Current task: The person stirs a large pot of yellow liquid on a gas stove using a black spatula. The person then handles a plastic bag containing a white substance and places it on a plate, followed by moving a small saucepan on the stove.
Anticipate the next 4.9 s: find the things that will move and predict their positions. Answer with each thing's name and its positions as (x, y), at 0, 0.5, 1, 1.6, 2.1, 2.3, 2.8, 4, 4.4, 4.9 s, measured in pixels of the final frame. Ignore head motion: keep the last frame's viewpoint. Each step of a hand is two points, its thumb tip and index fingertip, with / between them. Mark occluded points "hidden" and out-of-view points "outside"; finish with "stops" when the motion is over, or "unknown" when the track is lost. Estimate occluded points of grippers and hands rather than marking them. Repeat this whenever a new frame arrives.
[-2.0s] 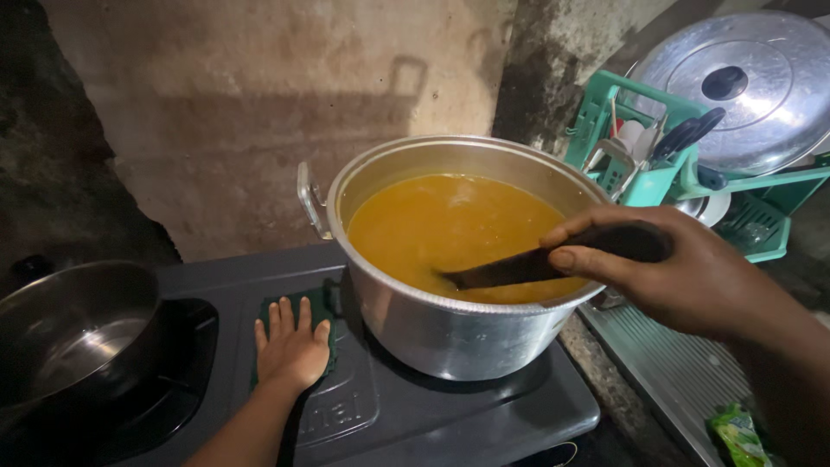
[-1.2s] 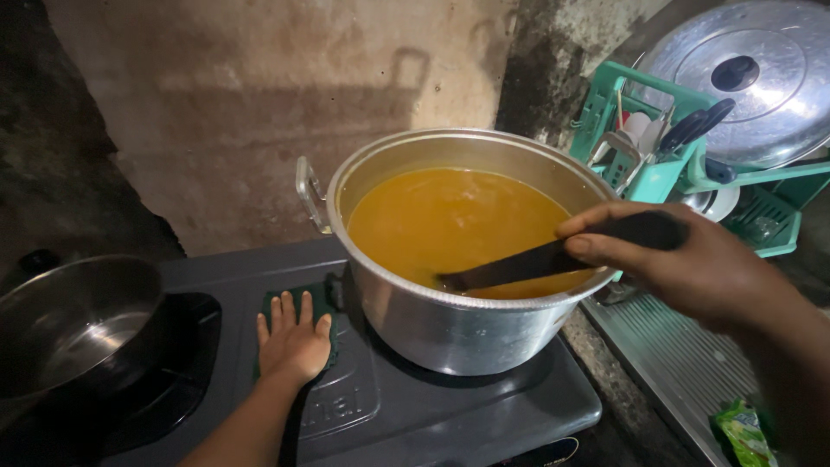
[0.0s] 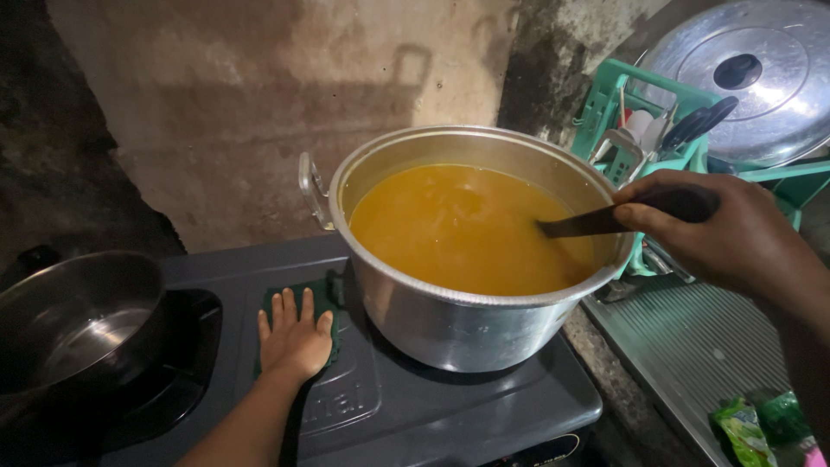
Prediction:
black spatula: (607, 219) (595, 227) (558, 242) (523, 262) (520, 252) (528, 242) (570, 223) (532, 200) (571, 186) (597, 222)
left hand: (326, 313)/(305, 290) (324, 313)/(303, 292) (323, 311)/(302, 289) (323, 313)/(301, 290) (323, 311)/(302, 290) (322, 312)/(301, 291) (322, 312)/(300, 289) (309, 314)/(289, 290) (310, 313)/(288, 288) (325, 311)/(301, 287)
right hand: (622, 218)/(627, 211) (620, 224)/(616, 222) (575, 235)/(569, 229) (548, 253)/(536, 248) (544, 244)/(542, 240) (554, 238)/(545, 227) (590, 224)/(599, 213) (564, 199)/(531, 193) (601, 175)/(572, 175) (632, 205)/(629, 205)

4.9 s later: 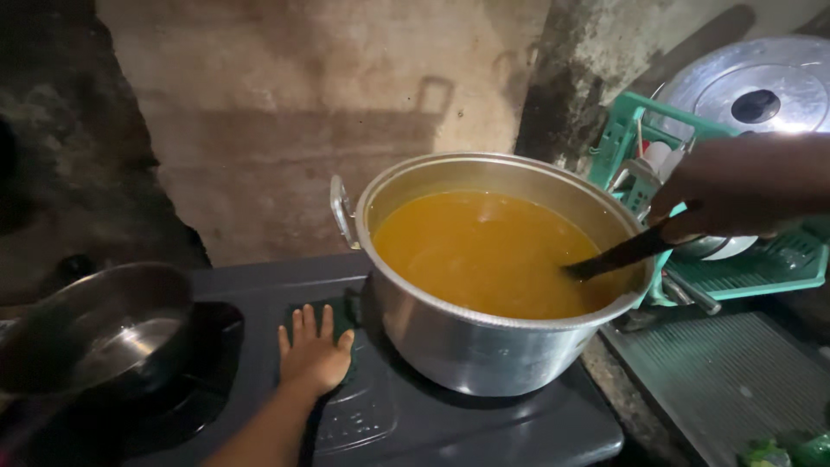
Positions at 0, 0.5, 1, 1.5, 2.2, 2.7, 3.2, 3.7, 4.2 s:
black spatula: (626, 253) (583, 277) (528, 256) (555, 234) (607, 250) (584, 280) (537, 293) (528, 279) (545, 250)
right hand: (663, 237)/(660, 237) (640, 265)/(619, 259) (560, 253)/(547, 243) (583, 234)/(572, 223) (631, 247)/(630, 239) (626, 274)/(616, 270) (582, 287)/(568, 281) (554, 278)/(538, 267) (578, 248)/(566, 237)

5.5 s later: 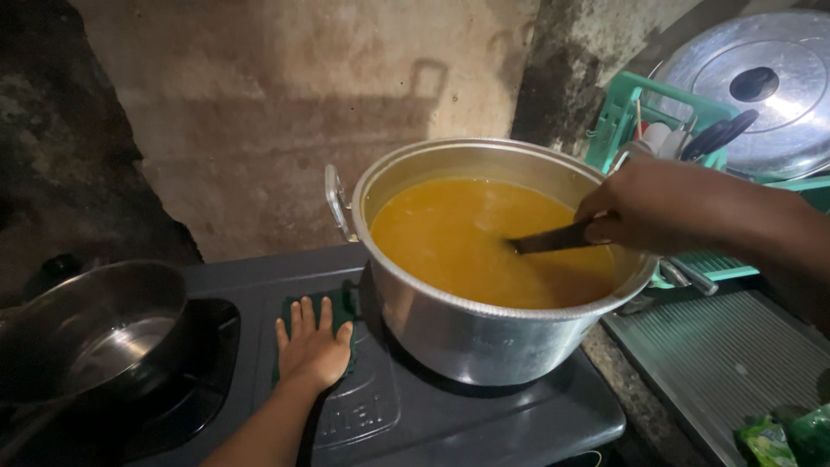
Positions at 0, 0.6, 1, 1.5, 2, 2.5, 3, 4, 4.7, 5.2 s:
black spatula: (565, 237) (539, 264) (529, 269) (530, 242) (563, 217) (592, 215) (574, 229) (532, 278) (538, 271) (568, 244)
right hand: (597, 231)/(586, 231) (578, 256)/(563, 255) (564, 262)/(553, 252) (560, 239)/(549, 228) (593, 211)/(581, 208) (624, 212)/(609, 206) (599, 222)/(590, 222) (568, 277)/(553, 271) (582, 261)/(569, 254) (607, 234)/(594, 232)

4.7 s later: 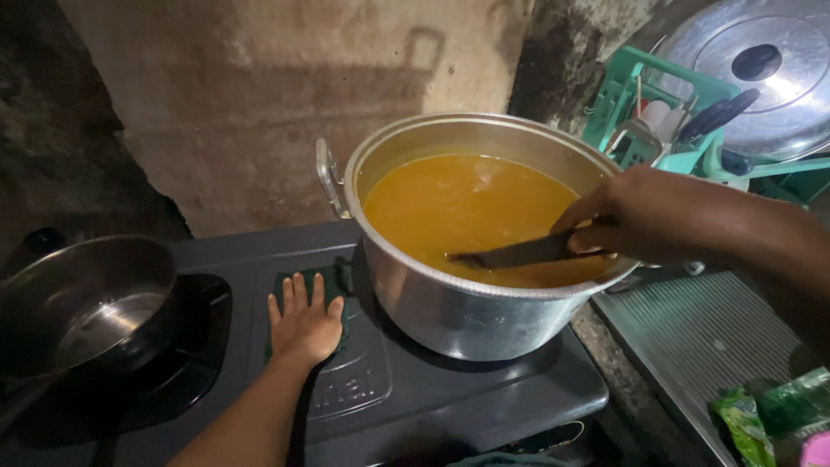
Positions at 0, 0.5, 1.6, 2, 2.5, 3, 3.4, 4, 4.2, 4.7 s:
black spatula: (534, 250) (565, 224) (605, 177) (575, 187) (556, 208) (537, 213) (548, 214) (576, 207) (594, 200) (601, 200)
right hand: (579, 242)/(566, 234) (606, 215)/(592, 213) (608, 164)/(613, 168) (566, 173)/(575, 184) (541, 199)/(541, 210) (537, 188)/(535, 211) (556, 193)/(558, 199) (580, 188)/(585, 190) (600, 184)/(604, 181) (599, 202)/(600, 197)

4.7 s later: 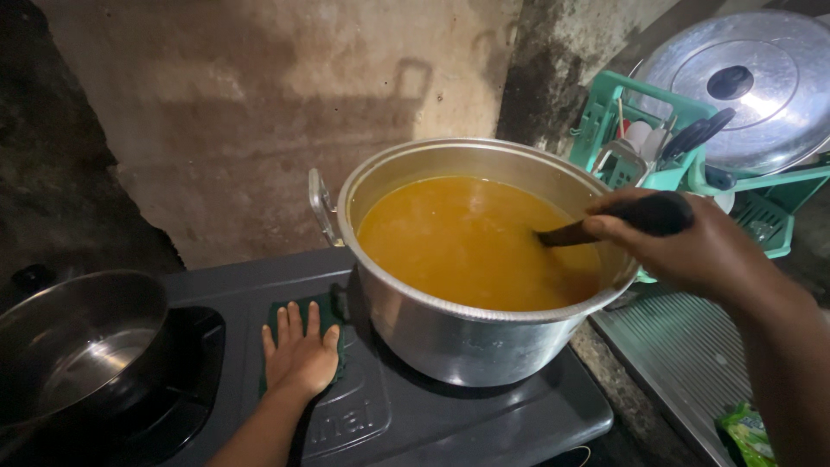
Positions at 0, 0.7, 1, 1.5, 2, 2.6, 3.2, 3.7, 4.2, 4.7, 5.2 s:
black spatula: (597, 228) (572, 244) (552, 247) (521, 258) (521, 258) (557, 235) (599, 224) (600, 231) (566, 239) (533, 250) (519, 260)
right hand: (595, 230)/(596, 225) (568, 246)/(564, 241) (554, 250)/(551, 245) (533, 256)/(528, 245) (530, 247)/(533, 244) (563, 227)/(565, 223) (599, 219)/(601, 214) (589, 236)/(588, 233) (559, 241)/(559, 236) (536, 253)/(528, 243) (530, 251)/(520, 241)

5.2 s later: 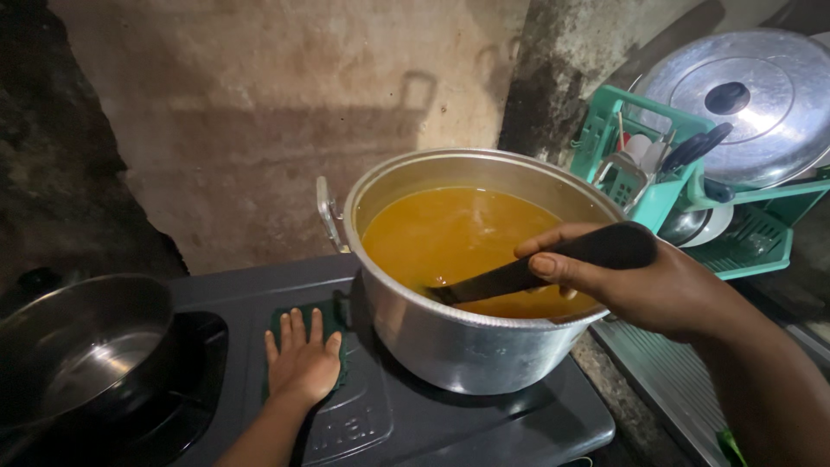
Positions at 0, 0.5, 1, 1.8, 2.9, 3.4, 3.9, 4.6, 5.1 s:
black spatula: (521, 274) (526, 268) (545, 248) (605, 236) (541, 263) (520, 277) (527, 272) (567, 246) (611, 237)
right hand: (533, 265)/(522, 255) (526, 259)/(528, 254) (553, 246)/(554, 237) (602, 234)/(606, 227) (538, 270)/(529, 258) (529, 277)/(531, 266) (533, 269)/(536, 257) (577, 245)/(574, 236) (610, 237)/(609, 232)

